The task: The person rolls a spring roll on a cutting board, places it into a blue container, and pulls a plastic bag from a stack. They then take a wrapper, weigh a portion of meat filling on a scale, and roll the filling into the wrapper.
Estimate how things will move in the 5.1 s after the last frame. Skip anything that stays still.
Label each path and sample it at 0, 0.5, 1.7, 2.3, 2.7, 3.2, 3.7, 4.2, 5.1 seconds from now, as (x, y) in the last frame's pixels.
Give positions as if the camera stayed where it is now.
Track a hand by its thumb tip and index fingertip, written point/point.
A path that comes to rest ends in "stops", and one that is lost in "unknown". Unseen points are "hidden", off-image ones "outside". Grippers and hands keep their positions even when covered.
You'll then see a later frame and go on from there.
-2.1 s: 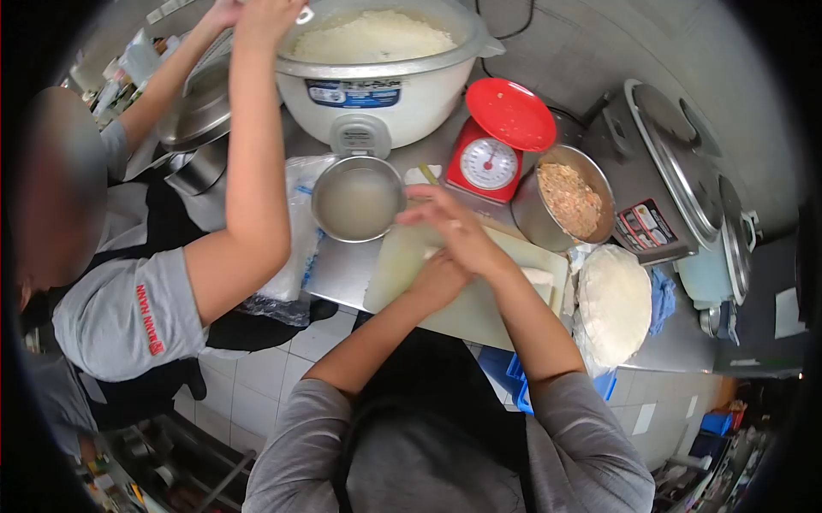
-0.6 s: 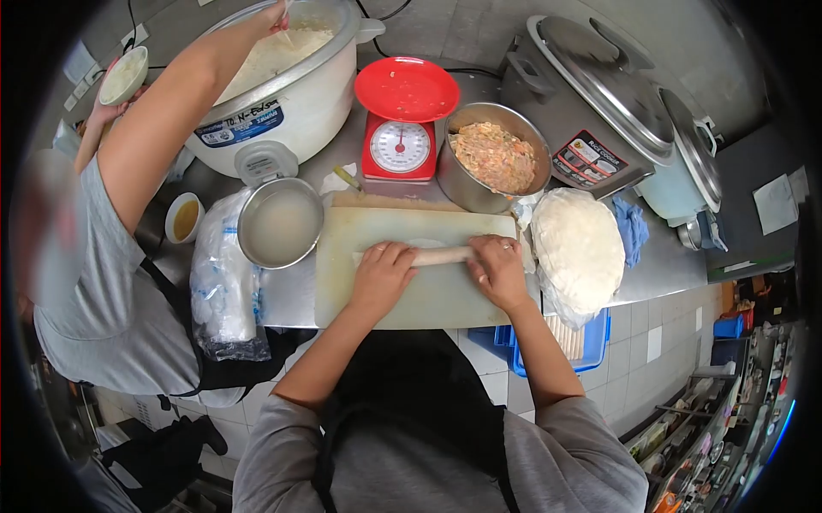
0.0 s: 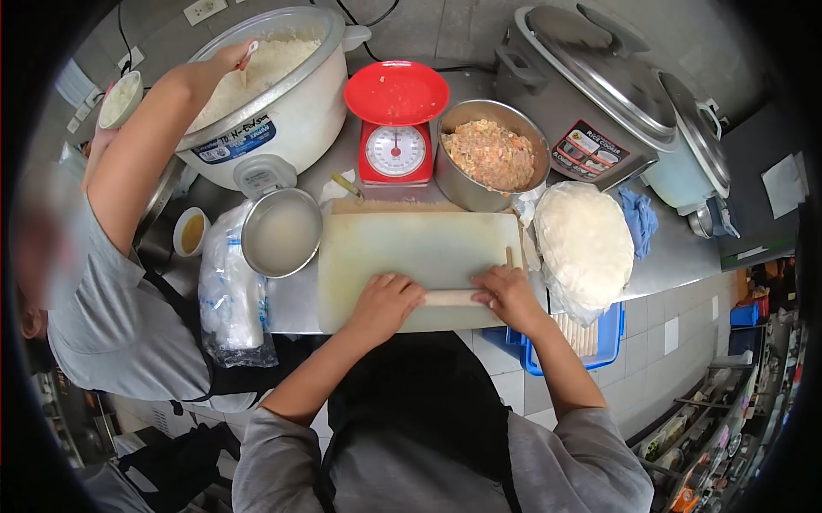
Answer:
spring roll: (448, 298) (436, 263) (455, 299) (475, 328) (484, 335) (476, 311) (450, 238) (460, 260) (451, 265)
left hand: (418, 304)/(418, 294) (404, 298)/(403, 286) (493, 316)/(469, 310) (518, 361)/(483, 352) (517, 375)/(492, 361) (512, 338)/(494, 332) (500, 247)/(478, 246) (408, 260)/(413, 248) (481, 275)/(462, 273)
right hand: (478, 299)/(476, 284) (424, 275)/(421, 253) (473, 368)/(458, 306) (566, 375)/(481, 335) (587, 373)/(497, 339) (571, 369)/(488, 326) (535, 249)/(502, 196) (513, 269)/(498, 247) (459, 309)/(457, 269)

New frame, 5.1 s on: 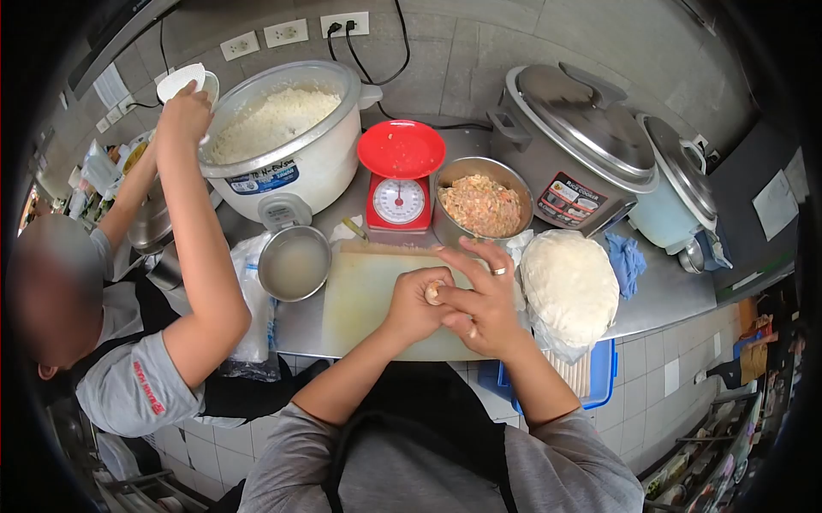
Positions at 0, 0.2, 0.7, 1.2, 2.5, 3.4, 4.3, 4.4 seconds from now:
spring roll: (435, 294) (431, 287) (436, 289) (437, 288) (430, 315) (427, 312) (534, 402) (537, 414)
left hand: (461, 303)/(444, 300) (462, 292)/(443, 295) (461, 303)/(444, 302) (469, 298)/(449, 299) (362, 282)/(359, 273) (379, 321)/(361, 290) (495, 316)/(493, 281) (504, 323)/(504, 289)
right hand: (436, 322)/(438, 294) (458, 330)/(449, 295) (462, 311)/(451, 284) (470, 315)/(446, 294) (465, 332)/(458, 311) (461, 329)/(454, 313) (532, 402)/(522, 389) (536, 412)/(527, 401)

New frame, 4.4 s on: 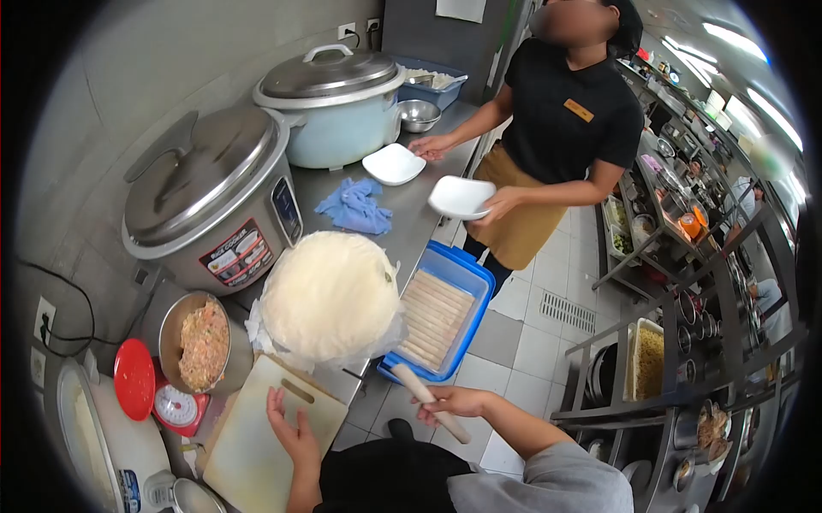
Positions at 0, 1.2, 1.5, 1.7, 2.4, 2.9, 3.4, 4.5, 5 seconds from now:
spring roll: (430, 403) (452, 281) (454, 283) (456, 285) hidden hidden hidden hidden hidden
left hand: (301, 409)/(270, 389) (332, 386)/(303, 372) (329, 394)/(302, 377) (330, 395)/(301, 378) (333, 390)/(301, 370) (269, 512)/outside outside outside outside
right hand: (424, 407)/(412, 402) (445, 282)/(444, 273) (432, 280)/(431, 267) (428, 281)/(430, 267) (447, 289)/(453, 276) (286, 342)/(277, 325) (219, 463)/(204, 461) (248, 500)/(233, 501) outside

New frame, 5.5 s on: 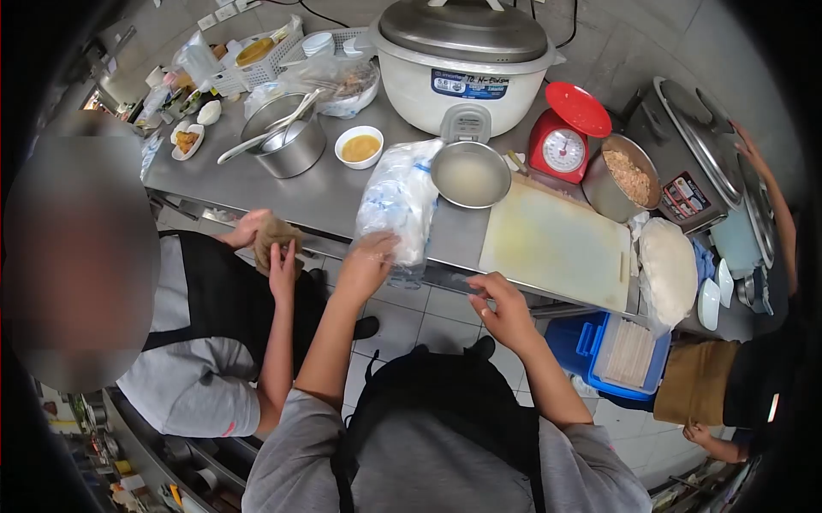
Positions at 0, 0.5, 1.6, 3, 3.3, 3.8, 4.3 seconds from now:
single clear plastic bag: hidden (393, 232) (474, 339) (627, 361) (620, 365) (625, 364) (631, 362)
left hand: (388, 255)/(396, 240) (396, 224)/(399, 219) (409, 369)/(416, 344) (628, 344)/(628, 337) (615, 356)/(613, 341) (617, 355)/(613, 338) (623, 356)/(629, 346)
right hand: (473, 299)/(472, 282) (419, 328)/(411, 310) (515, 317)/(521, 291) (648, 356)/(649, 354) (646, 354)/(649, 353) (638, 351)/(642, 343) (644, 351)/(651, 341)

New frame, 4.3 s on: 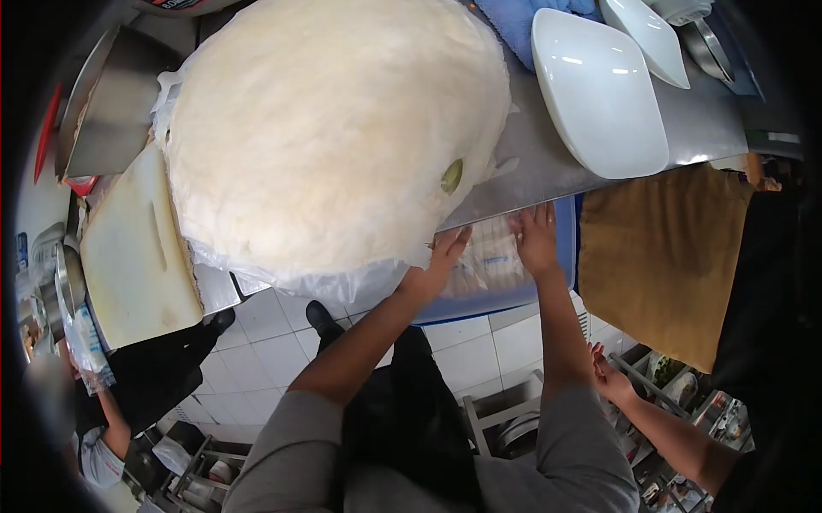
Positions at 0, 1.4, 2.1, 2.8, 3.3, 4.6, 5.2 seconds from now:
single clear plastic bag: (488, 256) (477, 265) (489, 259) (351, 323) stops
minced meat filling: (82, 116) (82, 116) (82, 116) (82, 116) (82, 116) (87, 113) (67, 127)
left hand: (451, 261)/(458, 237) (430, 293)/(426, 287) (437, 269)/(433, 257) (261, 375)/(248, 348) (141, 388)/(123, 371) (97, 321)/(83, 307) (97, 318)/(85, 308)
right hand: (515, 223)/(522, 198) (425, 224)/(417, 209) (536, 248)/(533, 219) (356, 343)/(318, 321) (149, 384)/(132, 377) (101, 135)/(102, 83) (88, 134)/(78, 113)

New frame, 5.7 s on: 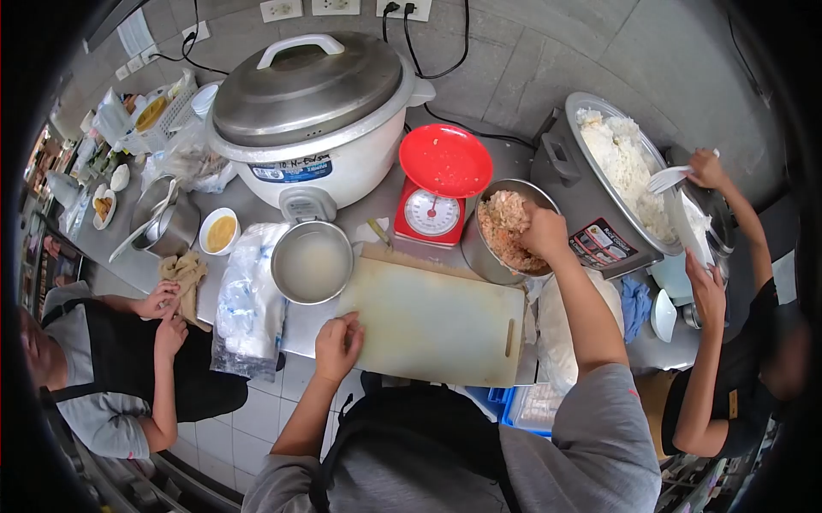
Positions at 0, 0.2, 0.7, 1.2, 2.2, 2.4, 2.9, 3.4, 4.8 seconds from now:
right hand: (527, 231)/(524, 212) (521, 235)/(513, 224) (535, 223)/(522, 210) (541, 232)/(529, 219) (499, 249)/(486, 223) (499, 243)/(486, 224) (512, 226)/(527, 198) (509, 215)/(519, 203) (525, 222)/(528, 200)

